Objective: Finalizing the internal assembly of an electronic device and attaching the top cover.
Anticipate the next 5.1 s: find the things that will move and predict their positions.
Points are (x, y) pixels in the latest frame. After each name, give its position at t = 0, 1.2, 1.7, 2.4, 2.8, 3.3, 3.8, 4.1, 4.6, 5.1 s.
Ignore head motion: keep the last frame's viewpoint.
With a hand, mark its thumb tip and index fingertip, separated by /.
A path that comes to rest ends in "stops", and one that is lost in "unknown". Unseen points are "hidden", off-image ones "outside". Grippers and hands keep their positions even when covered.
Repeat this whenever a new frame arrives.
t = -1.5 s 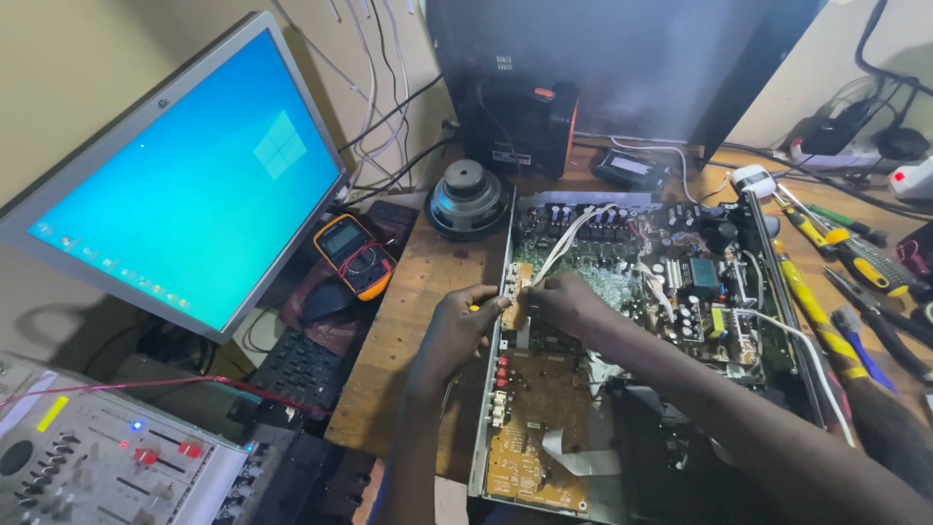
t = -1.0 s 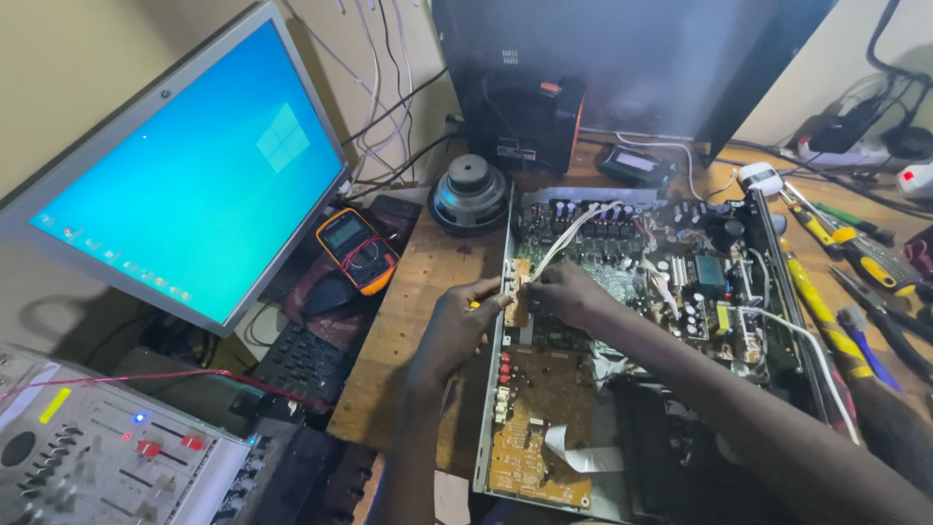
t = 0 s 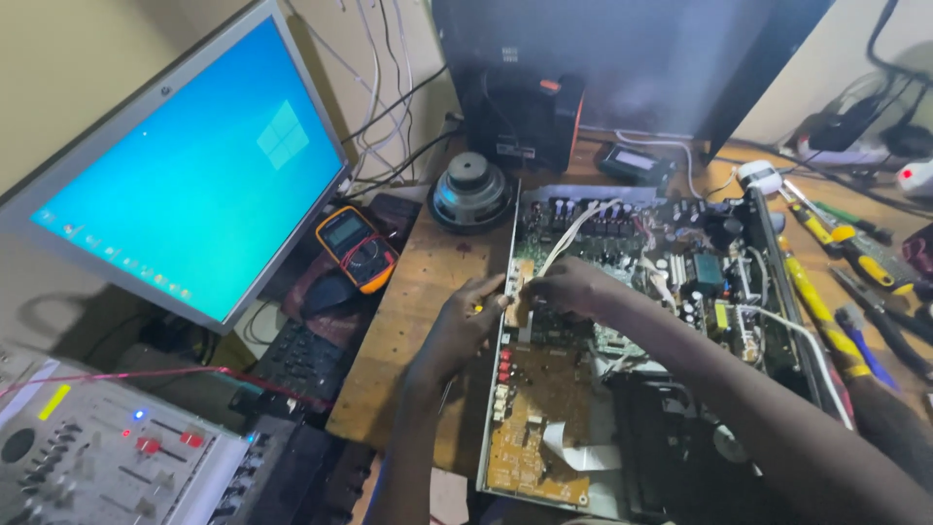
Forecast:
blue and yellow screwdriver: (455, 370) (454, 371) (456, 370) (461, 372) (462, 391) (464, 380) stops
left hand: (505, 299)/(505, 275) (502, 305)/(504, 282) (504, 307)/(506, 285) (504, 299)/(507, 277) (497, 292)/(501, 283) (481, 288)/(484, 266) (490, 260)/(491, 255) (476, 273)/(477, 272) (488, 281)/(492, 277) (502, 276)/(504, 274)
right hand: (530, 292)/(536, 306) (520, 299)/(540, 313) (527, 294)/(534, 308) (525, 293)/(533, 304) (527, 303)/(532, 312) (541, 259)/(524, 233) (485, 248)/(489, 216) (521, 262)/(511, 245) (521, 289)/(515, 272) (527, 295)/(523, 273)

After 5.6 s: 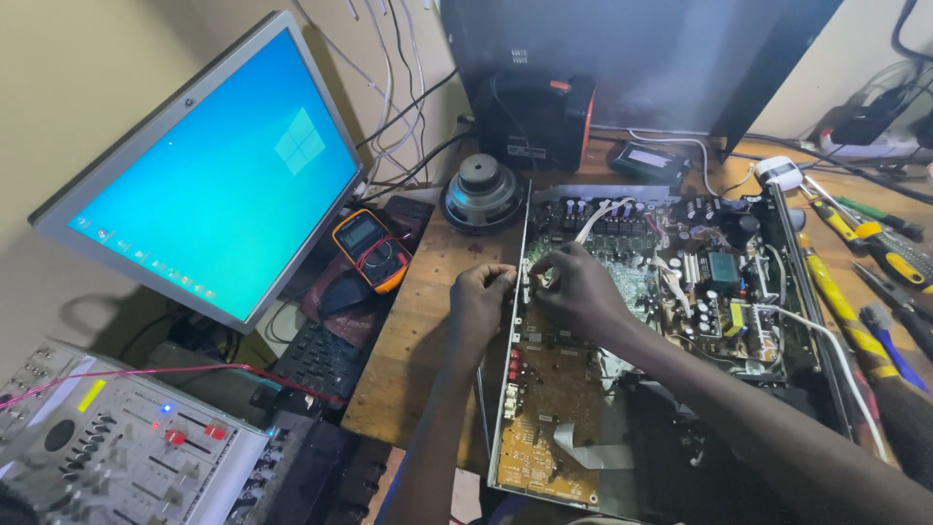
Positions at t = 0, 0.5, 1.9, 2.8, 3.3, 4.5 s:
left hand: (511, 273)/(516, 271) (513, 278)/(516, 274) (516, 288)/(514, 271) (518, 290)/(514, 271) (517, 293)/(517, 270) (511, 294)/(520, 281)
right hand: (544, 297)/(536, 277) (540, 290)/(537, 278) (536, 282)/(529, 265) (535, 289)/(544, 258) (531, 289)/(543, 259) (528, 278)/(526, 256)

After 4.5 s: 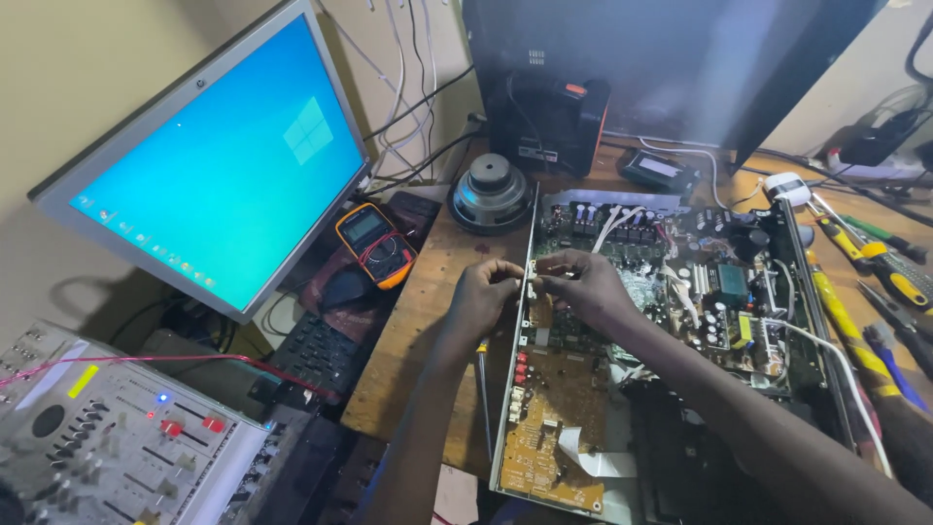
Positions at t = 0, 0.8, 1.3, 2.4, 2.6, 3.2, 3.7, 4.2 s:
blue and yellow screwdriver: (481, 367) (481, 367) (481, 367) (481, 367) (474, 364) (414, 266) (423, 268) (428, 268)
left hand: (522, 298)/(531, 286) (520, 281)/(518, 271) (515, 276)/(505, 260) (506, 285)/(511, 265) (478, 291)/(461, 273) (381, 239)/(368, 237) (386, 253)/(365, 261) (395, 250)/(372, 257)
right hand: (540, 283)/(538, 260) (536, 282)/(536, 263) (536, 284)/(535, 264) (508, 303)/(542, 275) (508, 304)/(539, 278) (511, 306)/(539, 276) (504, 310)/(536, 280) (508, 304)/(536, 277)

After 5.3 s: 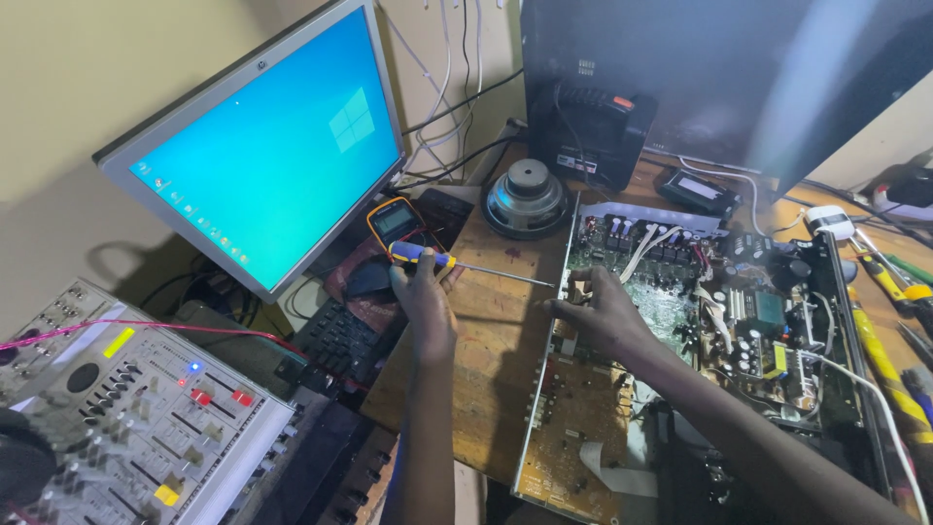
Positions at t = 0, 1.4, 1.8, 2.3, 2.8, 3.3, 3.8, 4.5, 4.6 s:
left hand: (431, 248)/(407, 252) (435, 259)/(418, 250) (445, 243)/(442, 246) (431, 246)/(427, 250) (438, 247)/(438, 252) (443, 250)/(440, 251) (419, 236)/(397, 236) stops

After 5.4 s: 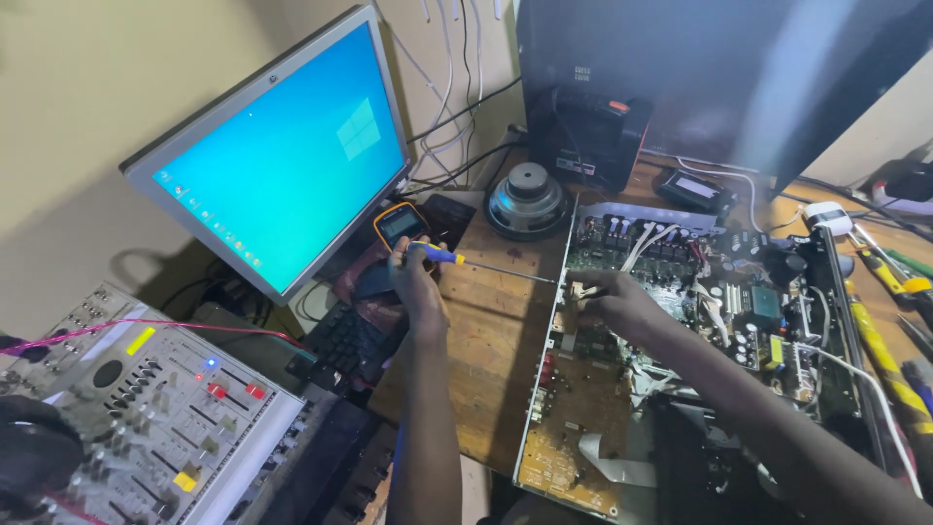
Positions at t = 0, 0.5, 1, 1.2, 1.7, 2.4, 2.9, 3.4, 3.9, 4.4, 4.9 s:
left hand: (426, 247)/(405, 241) (425, 246)/(409, 238) (430, 244)/(414, 235) (422, 239)/(411, 232) (429, 246)/(409, 234) (416, 232)/(407, 238) (415, 241)/(409, 234) (423, 245)/(408, 239) (424, 238)/(411, 238) (417, 228)/(409, 240) (421, 244)/(417, 236)

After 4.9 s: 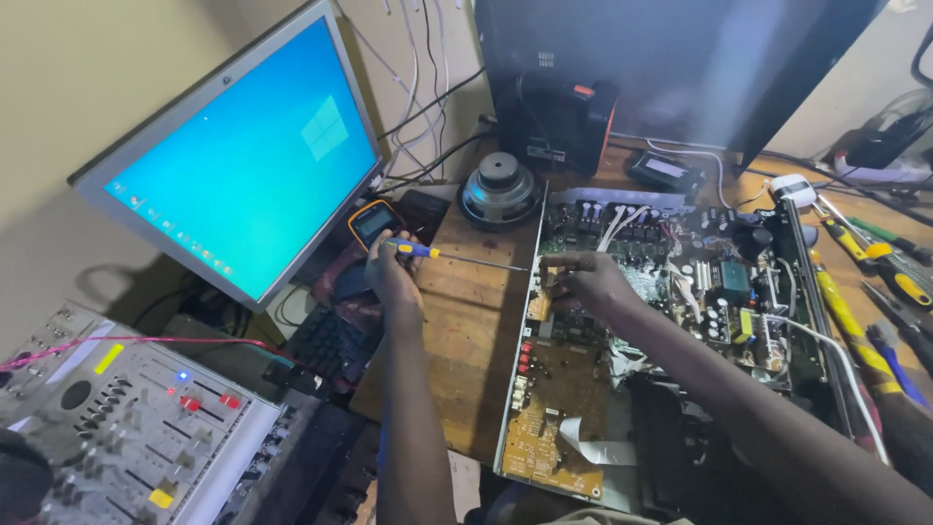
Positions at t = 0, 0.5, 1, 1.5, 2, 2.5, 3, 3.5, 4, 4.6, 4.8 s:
blue and yellow screwdriver: (452, 258) (451, 254) (451, 254) (452, 256) (453, 255) (452, 254) (451, 257) (451, 254) (592, 232) (612, 254) (621, 257)
small tan circuit board with white wires: (542, 289) (548, 287) (548, 287) (549, 289) (547, 291) (552, 292) (561, 295) (576, 291) (576, 291) hidden hidden
left hand: (393, 240)/(389, 233) (395, 238)/(384, 233) (390, 239)/(383, 230) (395, 239)/(386, 232) (393, 239)/(381, 231) (407, 232)/(383, 229) (403, 245)/(393, 233) (412, 193)/(399, 178) (642, 185)/(642, 167) (660, 238)/(664, 210) (670, 246)/(673, 224)
right hand: (562, 284)/(544, 262) (560, 281)/(544, 260) (563, 284)/(544, 260) (560, 284)/(546, 263) (561, 285)/(543, 265) (562, 284)/(546, 263) (565, 285)/(546, 266) (678, 240)/(667, 219) (675, 251)/(680, 239) (683, 245)/(681, 236) (686, 241)/(682, 236)

